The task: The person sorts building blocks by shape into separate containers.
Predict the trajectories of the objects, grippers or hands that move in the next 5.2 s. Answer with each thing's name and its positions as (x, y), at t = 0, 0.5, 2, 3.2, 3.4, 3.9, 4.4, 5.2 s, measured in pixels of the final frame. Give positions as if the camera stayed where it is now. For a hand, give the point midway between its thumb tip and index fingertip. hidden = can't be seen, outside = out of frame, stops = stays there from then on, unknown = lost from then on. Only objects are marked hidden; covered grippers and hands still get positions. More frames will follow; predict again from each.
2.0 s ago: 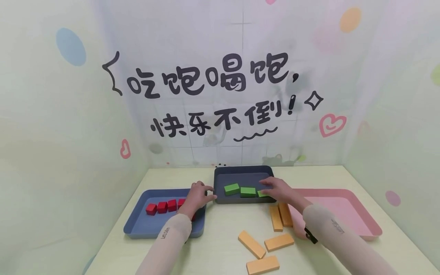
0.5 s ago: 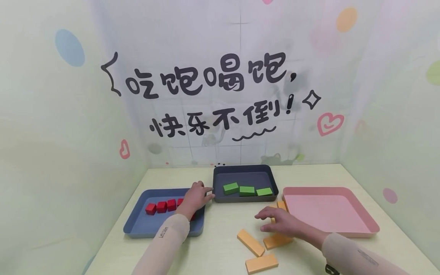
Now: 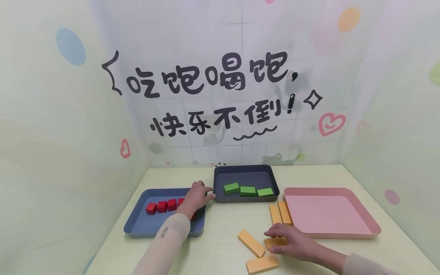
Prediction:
long orange block: (263, 264) (263, 264) (282, 208) (301, 195) stops
right hand: (261, 241) (262, 262) (282, 209) (299, 195) (297, 195) (296, 191) (287, 189) (262, 210)

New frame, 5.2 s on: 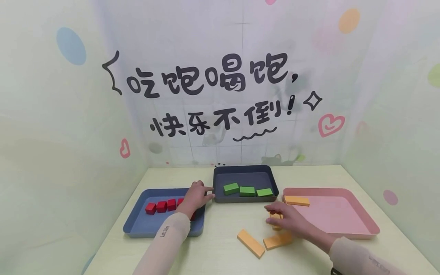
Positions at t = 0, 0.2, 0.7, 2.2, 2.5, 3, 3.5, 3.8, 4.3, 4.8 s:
long orange block: (251, 243) (251, 243) (251, 243) (256, 220) (264, 214) (285, 202) (313, 196) (322, 199) stops
right hand: (259, 214) (254, 225) (246, 246) (252, 220) (260, 214) (281, 204) (309, 197) (318, 199) (315, 195) (310, 200)

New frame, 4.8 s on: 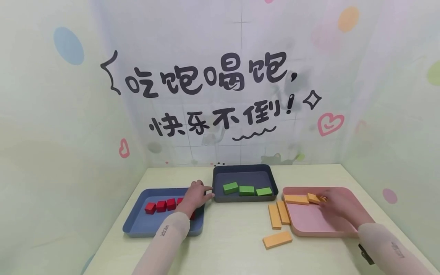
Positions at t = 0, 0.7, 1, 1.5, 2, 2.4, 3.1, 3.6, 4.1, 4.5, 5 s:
long orange block: (277, 240) (277, 240) (277, 240) (277, 240) (277, 241) (277, 243) (276, 233) (295, 208) (307, 209) (302, 209) (301, 207)
right hand: (310, 199) (301, 195) (287, 205) (275, 234) (273, 241) (272, 243) (273, 232) (292, 210) (305, 209) (299, 208) (296, 202)

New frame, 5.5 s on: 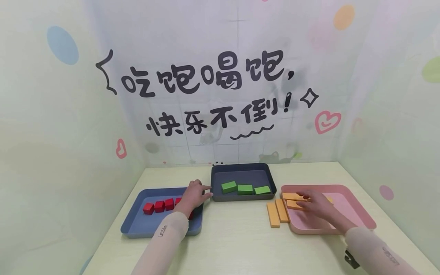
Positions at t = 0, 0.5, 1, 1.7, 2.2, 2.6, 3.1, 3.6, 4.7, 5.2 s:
long orange block: (274, 215) (274, 215) (274, 215) (269, 215) (262, 218) (265, 215) (288, 206) (324, 203) (329, 209) (330, 209)
right hand: (289, 197) (275, 195) (264, 213) (266, 223) (263, 221) (264, 215) (286, 206) (323, 204) (321, 202) (311, 197)

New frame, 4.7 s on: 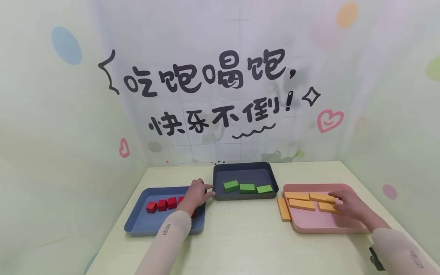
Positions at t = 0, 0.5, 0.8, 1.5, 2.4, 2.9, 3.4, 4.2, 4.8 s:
long orange block: (284, 209) (284, 209) (284, 209) (284, 209) (276, 209) (273, 210) (265, 213) (292, 200) (308, 215)
right hand: (323, 201) (313, 196) (309, 190) (273, 197) (265, 215) (266, 214) (266, 216) (288, 200) (304, 216)

